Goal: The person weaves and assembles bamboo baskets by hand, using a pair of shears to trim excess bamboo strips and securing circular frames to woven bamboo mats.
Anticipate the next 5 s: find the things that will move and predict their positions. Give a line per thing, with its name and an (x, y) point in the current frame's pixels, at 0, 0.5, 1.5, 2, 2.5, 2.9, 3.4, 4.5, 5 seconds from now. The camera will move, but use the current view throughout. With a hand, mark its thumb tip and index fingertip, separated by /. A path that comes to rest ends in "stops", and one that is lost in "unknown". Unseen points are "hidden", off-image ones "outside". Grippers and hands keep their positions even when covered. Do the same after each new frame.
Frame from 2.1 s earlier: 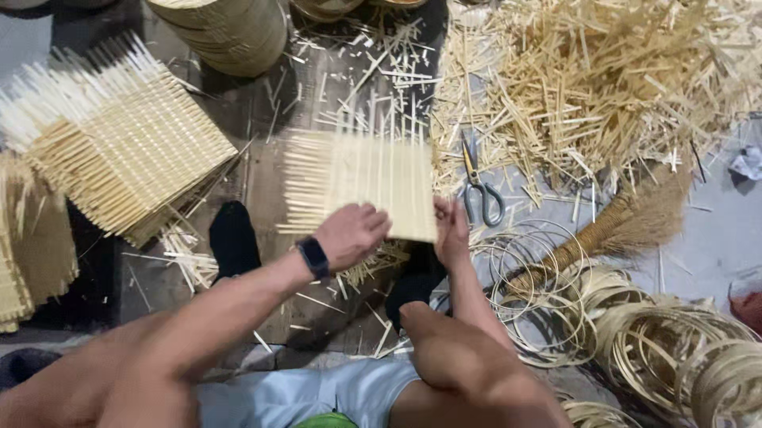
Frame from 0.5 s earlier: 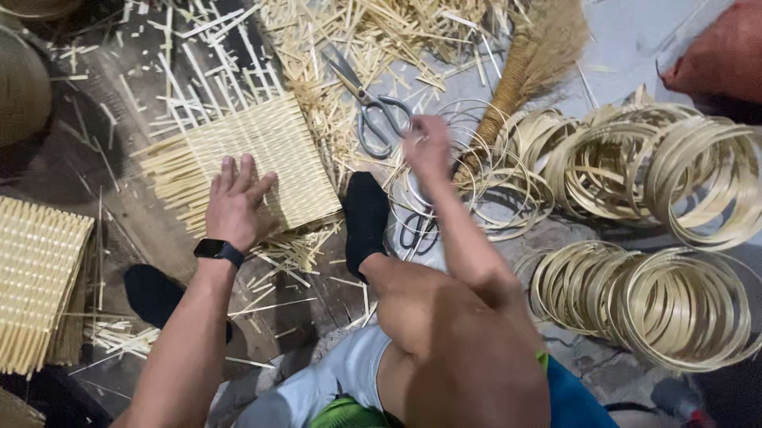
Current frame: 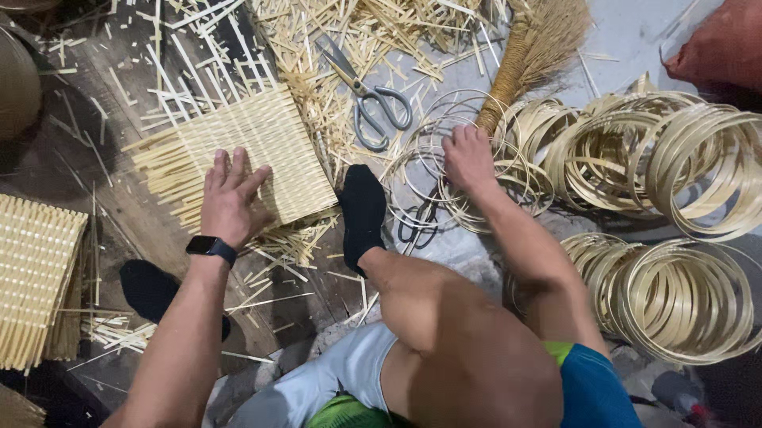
woven bamboo mat: (252, 157) (240, 182) stops
thin bamboo hoop: (458, 137) (479, 133) (281, 271) (238, 211) (242, 211) (247, 205) (242, 198) (264, 170) (267, 166)
left hand: (271, 220)/(268, 169) (284, 187)/(253, 149) (163, 165)/(224, 217) (107, 185)/(177, 200) (123, 187)/(147, 217) (142, 179)/(157, 210) (140, 167)/(163, 198) (216, 188)/(210, 188) (221, 184)/(212, 182)
right hand: (446, 156)/(452, 139) (511, 105)/(515, 98) (225, 233)/(222, 222) (271, 123)/(270, 147) (289, 113)/(294, 150) (298, 108)/(317, 155) (291, 116)/(291, 154) (306, 147)/(311, 136) (307, 144)/(314, 135)

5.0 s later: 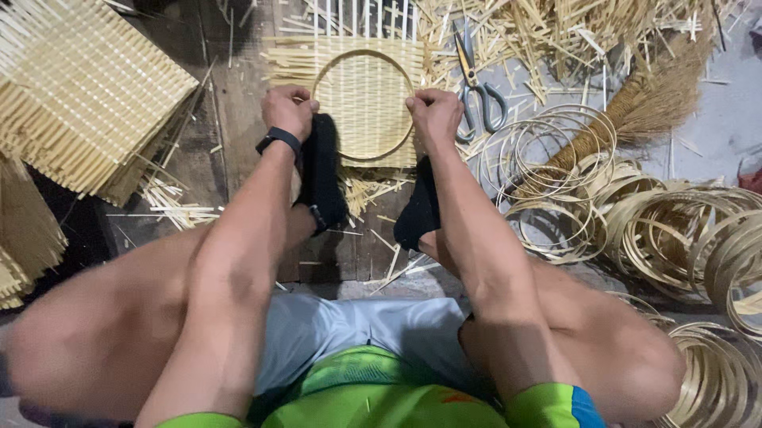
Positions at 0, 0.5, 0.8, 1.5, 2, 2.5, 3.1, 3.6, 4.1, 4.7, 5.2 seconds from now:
woven bamboo mat: (362, 103) (362, 103) (362, 103) (367, 74) (367, 89) (396, 47) (368, 104) (371, 87) (365, 94) (362, 89) (371, 94)
thin bamboo hoop: (363, 105) (365, 106) (366, 114) (373, 105) (368, 118) (381, 61) hidden hidden hidden hidden hidden
large grey-handled shears: (472, 83) (472, 83) (472, 83) (472, 83) (472, 83) (472, 83) (463, 91) (465, 113) (420, 141) (422, 117) (424, 105)
left hand: (313, 105)/(307, 99) (315, 102)/(310, 96) (320, 102)/(313, 93) (364, 56)/(364, 53) (360, 62)/(351, 71) (376, 58)/(376, 42) (366, 153)/(343, 117) (384, 149)/(391, 96) (368, 149)/(369, 95) (390, 139)/(371, 91) (382, 150)/(381, 103)
right hand: (411, 99)/(419, 94) (413, 105)/(419, 103) (406, 111)/(415, 100) (363, 105)/(363, 77) (382, 57)/(387, 78) (559, 40)/(563, 49) (461, 132)/(481, 113) (452, 133)/(469, 138) (404, 129)/(412, 135) (433, 143)/(454, 129) (440, 124)/(457, 109)

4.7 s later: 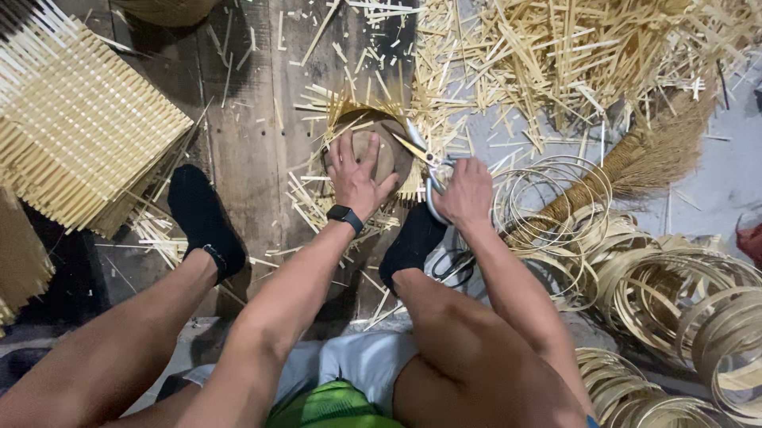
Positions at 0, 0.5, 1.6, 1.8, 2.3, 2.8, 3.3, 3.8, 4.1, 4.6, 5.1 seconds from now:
large grey-handled shears: (430, 160) (433, 148) (439, 153) (430, 152) (436, 152) (438, 152) (433, 149) (433, 149) (429, 149) (449, 146) (470, 206)
left hand: (395, 180)/(379, 134) (386, 190)/(389, 145) (377, 191)/(381, 135) (368, 196)/(385, 142) (380, 188)/(384, 148) (381, 199)/(380, 144) (383, 189)/(379, 133) (386, 193)/(390, 146) (380, 196)/(386, 147) (385, 195)/(381, 138) (377, 193)/(384, 136)
right hand: (439, 183)/(462, 172) (448, 165)/(466, 151) (452, 164)/(464, 156) (439, 167)/(460, 149) (438, 167)/(458, 151) (444, 170)/(463, 158) (445, 164)/(460, 151) (445, 163)/(461, 154) (444, 164)/(459, 153) (445, 162)/(462, 157) (474, 217)/(482, 217)

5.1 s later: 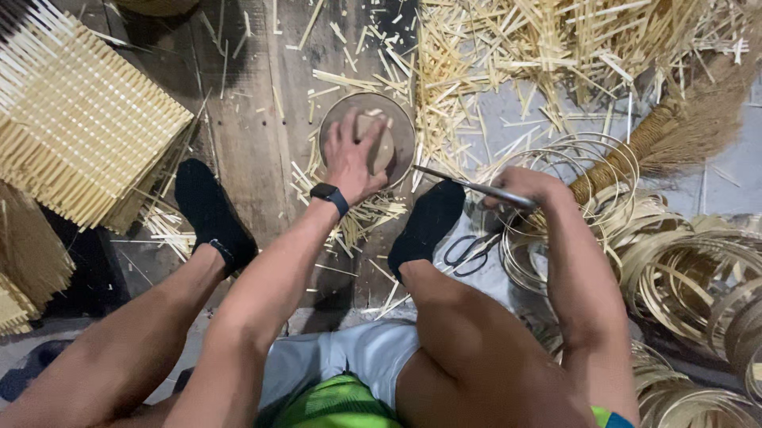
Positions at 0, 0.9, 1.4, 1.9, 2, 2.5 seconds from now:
thin bamboo hoop: (368, 141) (371, 155) (371, 155) (382, 157) stops
large grey-handled shears: (482, 189) (436, 138) (489, 115) (487, 109) stops
round wooden mold: (368, 141) (371, 155) (371, 155) (382, 160) stops
left hand: (381, 178)/(385, 118) (374, 193)/(394, 132) (363, 121)/(341, 87) (378, 107)/(372, 106) (376, 106)/(372, 108) (335, 153)/(331, 148)
right hand: (486, 200)/(496, 199) (451, 153)/(472, 137) (483, 149)/(511, 133) (419, 145)/(422, 146) (419, 146)/(422, 146) (423, 158)/(423, 159)

